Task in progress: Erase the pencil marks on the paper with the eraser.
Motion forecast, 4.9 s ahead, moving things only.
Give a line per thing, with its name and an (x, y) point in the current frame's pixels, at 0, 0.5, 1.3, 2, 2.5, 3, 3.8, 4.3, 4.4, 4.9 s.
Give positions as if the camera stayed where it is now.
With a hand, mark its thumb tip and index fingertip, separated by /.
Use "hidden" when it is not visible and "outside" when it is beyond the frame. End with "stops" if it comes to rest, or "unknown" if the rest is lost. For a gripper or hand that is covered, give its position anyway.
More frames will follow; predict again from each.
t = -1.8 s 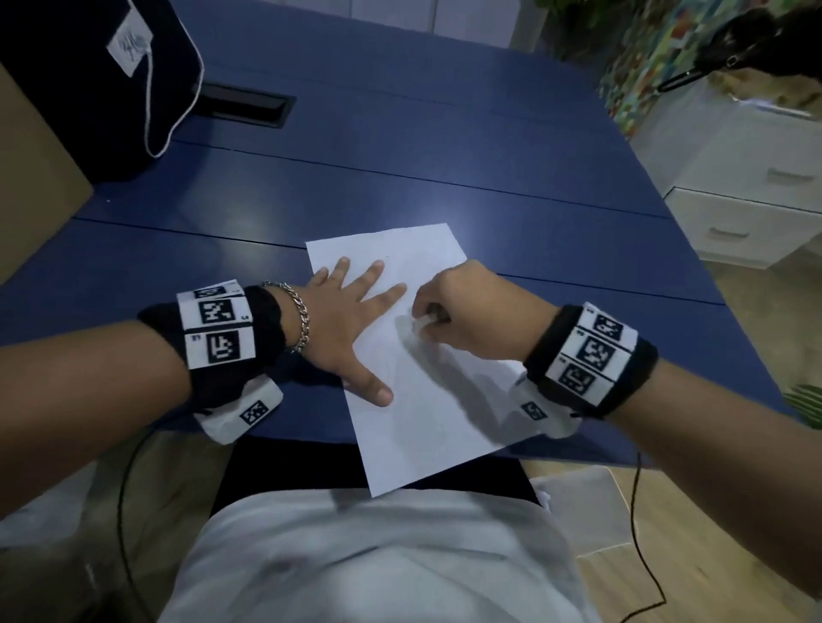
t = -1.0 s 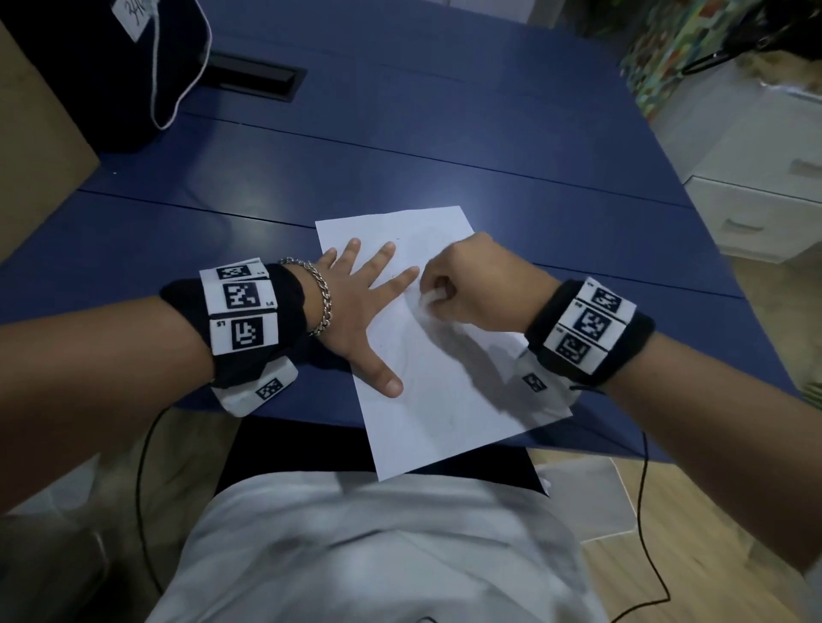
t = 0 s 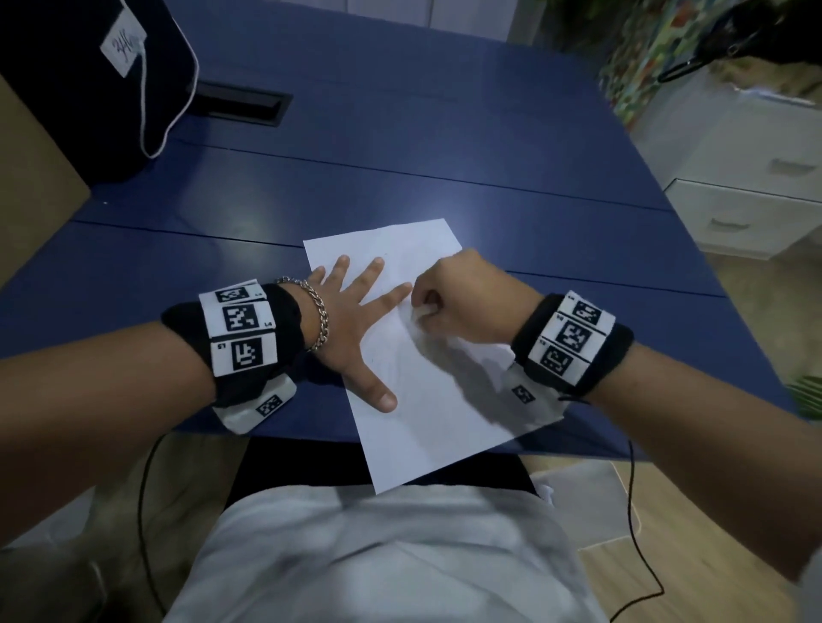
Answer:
small white eraser: (423, 311) (413, 353) (440, 338) (453, 325) (419, 339) (447, 314) (454, 311) (447, 345) (449, 346) (456, 305)
left hand: (390, 410)/(407, 281) (394, 410)/(412, 281) (395, 416)/(420, 285) (392, 417)/(422, 283) (393, 419)/(419, 284) (388, 416)/(418, 285) (401, 404)/(430, 284) (400, 403)/(431, 284) (401, 405)/(431, 284) (395, 392)/(426, 271)
right hand: (430, 319)/(422, 321) (426, 350)/(420, 353) (452, 344)/(444, 346) (468, 328)/(463, 337) (431, 348)/(438, 351) (461, 317)/(463, 328) (470, 315)/(464, 327) (459, 352)/(452, 356) (458, 353)/(452, 357) (464, 310)/(459, 315)

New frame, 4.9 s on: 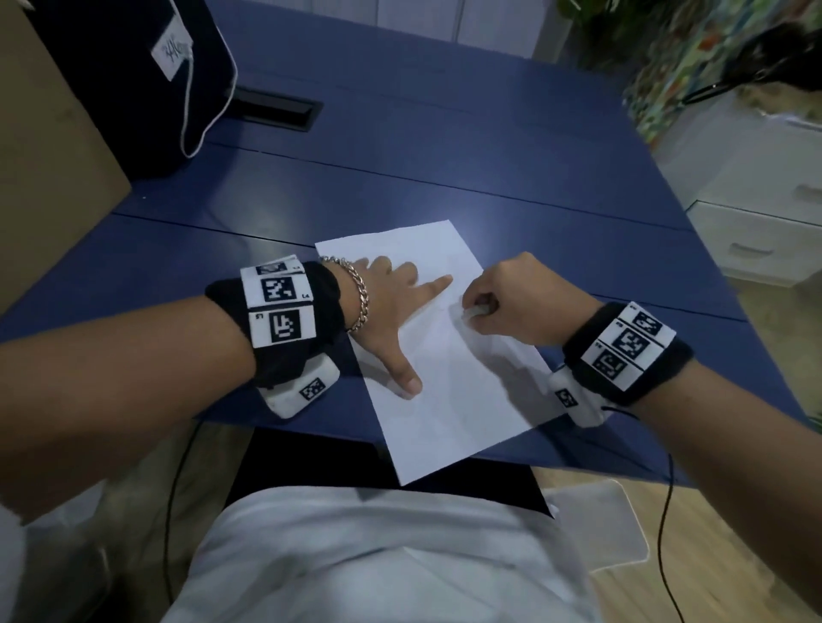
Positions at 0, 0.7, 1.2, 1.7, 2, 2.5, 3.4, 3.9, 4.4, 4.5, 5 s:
white sheet of paper: (437, 342) (436, 339) (437, 342) (447, 342) (447, 341) (447, 341) (450, 340) (448, 329) stops
small white eraser: (474, 312) (455, 364) (480, 348) (443, 314) (437, 326) (452, 332) (502, 358) (506, 365) (416, 339) (418, 344) (430, 318)
left hand: (410, 394)/(446, 278) (413, 409)/(447, 295) (405, 407)/(449, 291) (396, 407)/(430, 293) (396, 408)/(429, 292) (396, 410)/(431, 294) (405, 402)/(434, 287) (399, 391)/(410, 291) (401, 393)/(417, 284) (400, 394)/(416, 284) (400, 400)/(417, 283)
right hand: (481, 318)/(476, 322) (467, 371)/(482, 375) (487, 355)/(486, 357) (450, 319)/(444, 321) (447, 336)/(438, 339) (460, 340)/(452, 343) (502, 365)/(495, 359) (511, 363)/(499, 363) (427, 345)/(422, 347) (431, 355)/(424, 356) (439, 324)/(430, 326)

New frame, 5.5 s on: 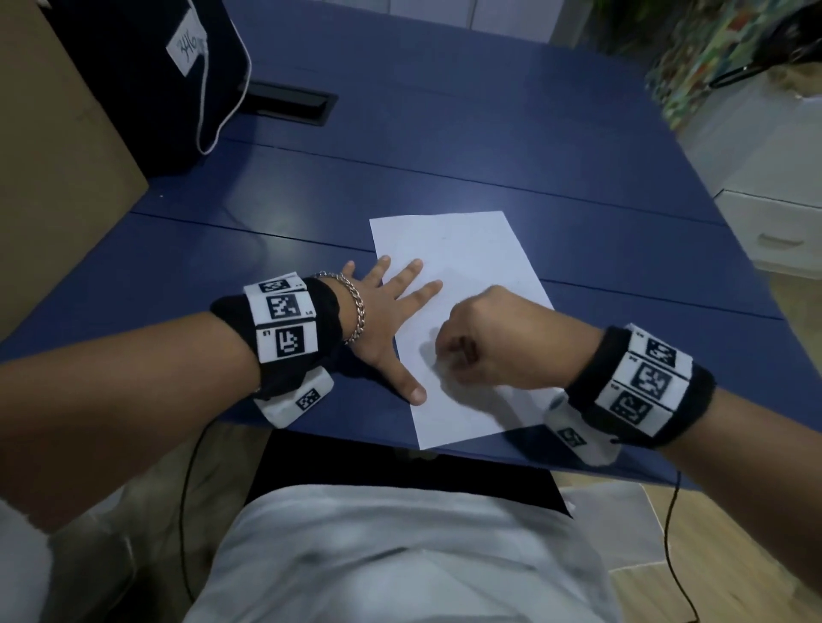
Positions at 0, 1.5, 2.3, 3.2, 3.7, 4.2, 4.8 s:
small white eraser: (448, 362) (435, 326) (443, 331) (443, 324) (522, 340) (461, 354) (451, 384)
left hand: (419, 403)/(435, 282) (419, 402)/(427, 274) (418, 401)/(428, 275) (418, 401)/(430, 275) (420, 367)/(429, 246) (420, 419)/(451, 305) (419, 425)/(451, 304)
right hand: (457, 372)/(455, 368) (442, 337)/(432, 332) (446, 339)/(438, 332) (453, 325)/(439, 326) (525, 342)/(522, 338) (469, 355)/(465, 360) (460, 396)/(461, 394)

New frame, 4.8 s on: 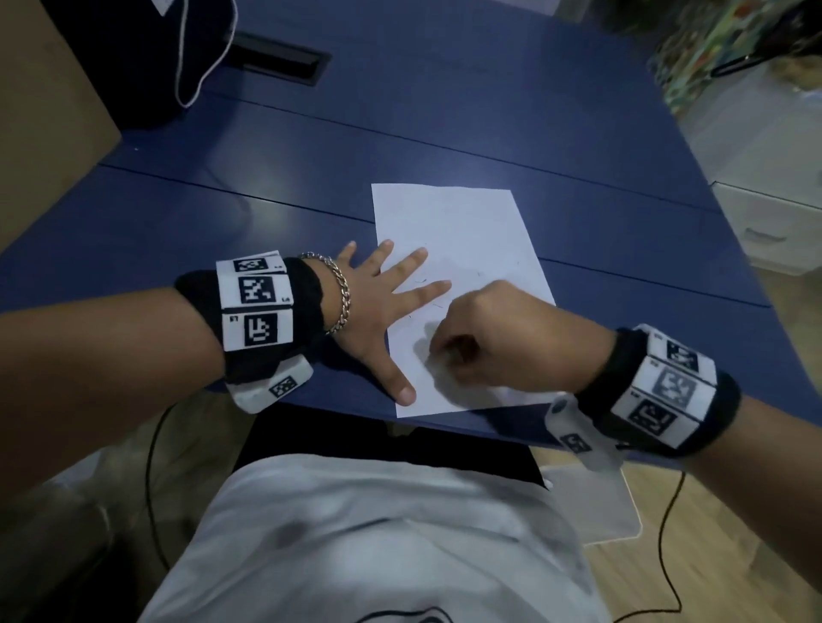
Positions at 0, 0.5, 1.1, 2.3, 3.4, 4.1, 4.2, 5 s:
small white eraser: (442, 360) (468, 329) (469, 350) (470, 342) (489, 346) (463, 337) (461, 336) (470, 342)
left hand: (407, 401)/(444, 279) (408, 411)/(462, 287) (406, 411)/(460, 287) (419, 406)/(470, 295) (417, 411)/(479, 294) (416, 413)/(470, 282) (417, 411)/(463, 281) (419, 410)/(472, 289)
right hand: (451, 371)/(451, 370) (477, 335)/(476, 338) (478, 357)/(476, 360) (469, 354)/(478, 356) (494, 355)/(500, 358) (469, 348)/(473, 348) (468, 347)/(470, 348) (476, 347)/(492, 356)

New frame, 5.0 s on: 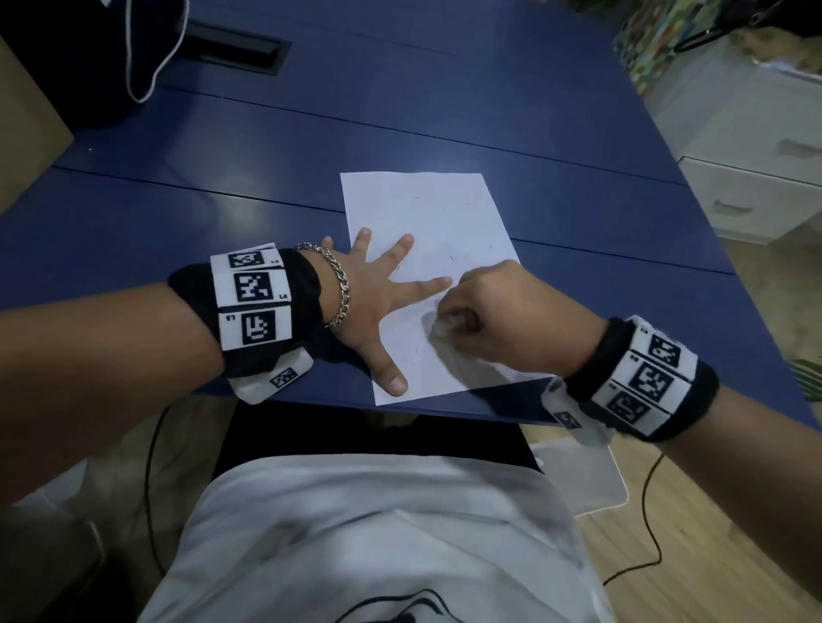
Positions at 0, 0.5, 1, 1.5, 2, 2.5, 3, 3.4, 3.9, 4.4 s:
small white eraser: (447, 325) (441, 378) (432, 342) (466, 356) (586, 356) (488, 332) (483, 310) (486, 312) (470, 362) (496, 315)
left hand: (401, 396)/(447, 273) (400, 398)/(446, 276) (399, 397)/(450, 273) (397, 399)/(446, 276) (382, 406)/(436, 278) (436, 396)/(470, 279) (436, 399)/(469, 278) (436, 400)/(470, 278) (439, 399)/(475, 281) (437, 400)/(481, 283)
right hand: (454, 330)/(469, 338) (457, 392)/(467, 398) (446, 340)/(460, 352) (474, 360)/(469, 360) (588, 363)/(585, 357) (493, 334)/(486, 335) (494, 319)/(492, 325) (496, 317)/(491, 324) (477, 367)/(488, 371) (504, 320)/(502, 324)

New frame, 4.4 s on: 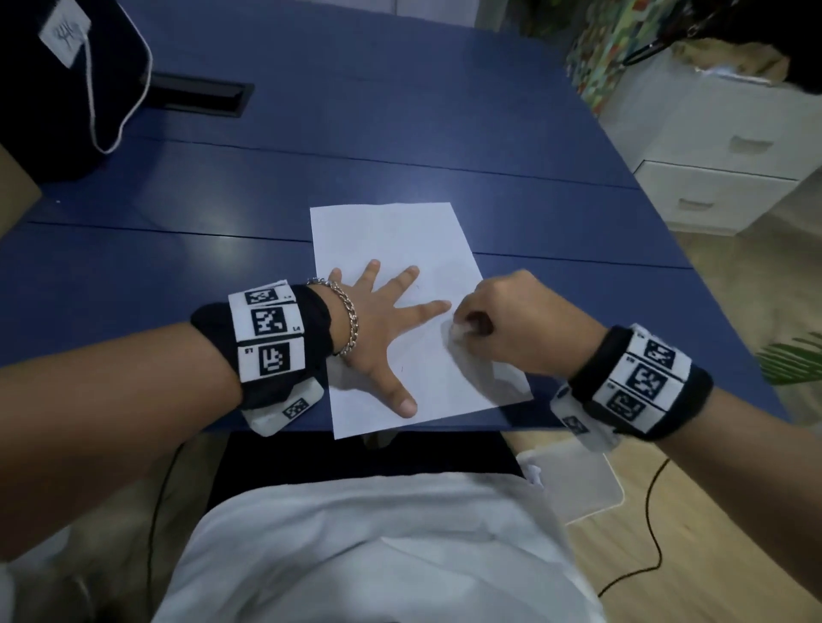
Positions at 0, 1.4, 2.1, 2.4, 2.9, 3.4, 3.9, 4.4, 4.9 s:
small white eraser: (461, 329) (468, 345) (460, 378) (473, 353) (474, 371) (477, 365) (470, 345) (433, 377) (449, 345)
left hand: (410, 417)/(446, 299) (412, 423)/(455, 305) (430, 413)/(464, 311) (428, 412)/(465, 307) (429, 412)/(463, 307) (421, 410)/(462, 314) (409, 419)/(462, 313) (409, 420)/(459, 303) (403, 420)/(454, 304)
right hand: (468, 333)/(468, 338) (475, 348)/(477, 357) (463, 382)/(470, 391) (475, 357)/(482, 362) (481, 378)/(488, 384) (478, 371)/(486, 376) (482, 347)/(493, 356) (447, 380)/(464, 391) (447, 342)/(453, 357)

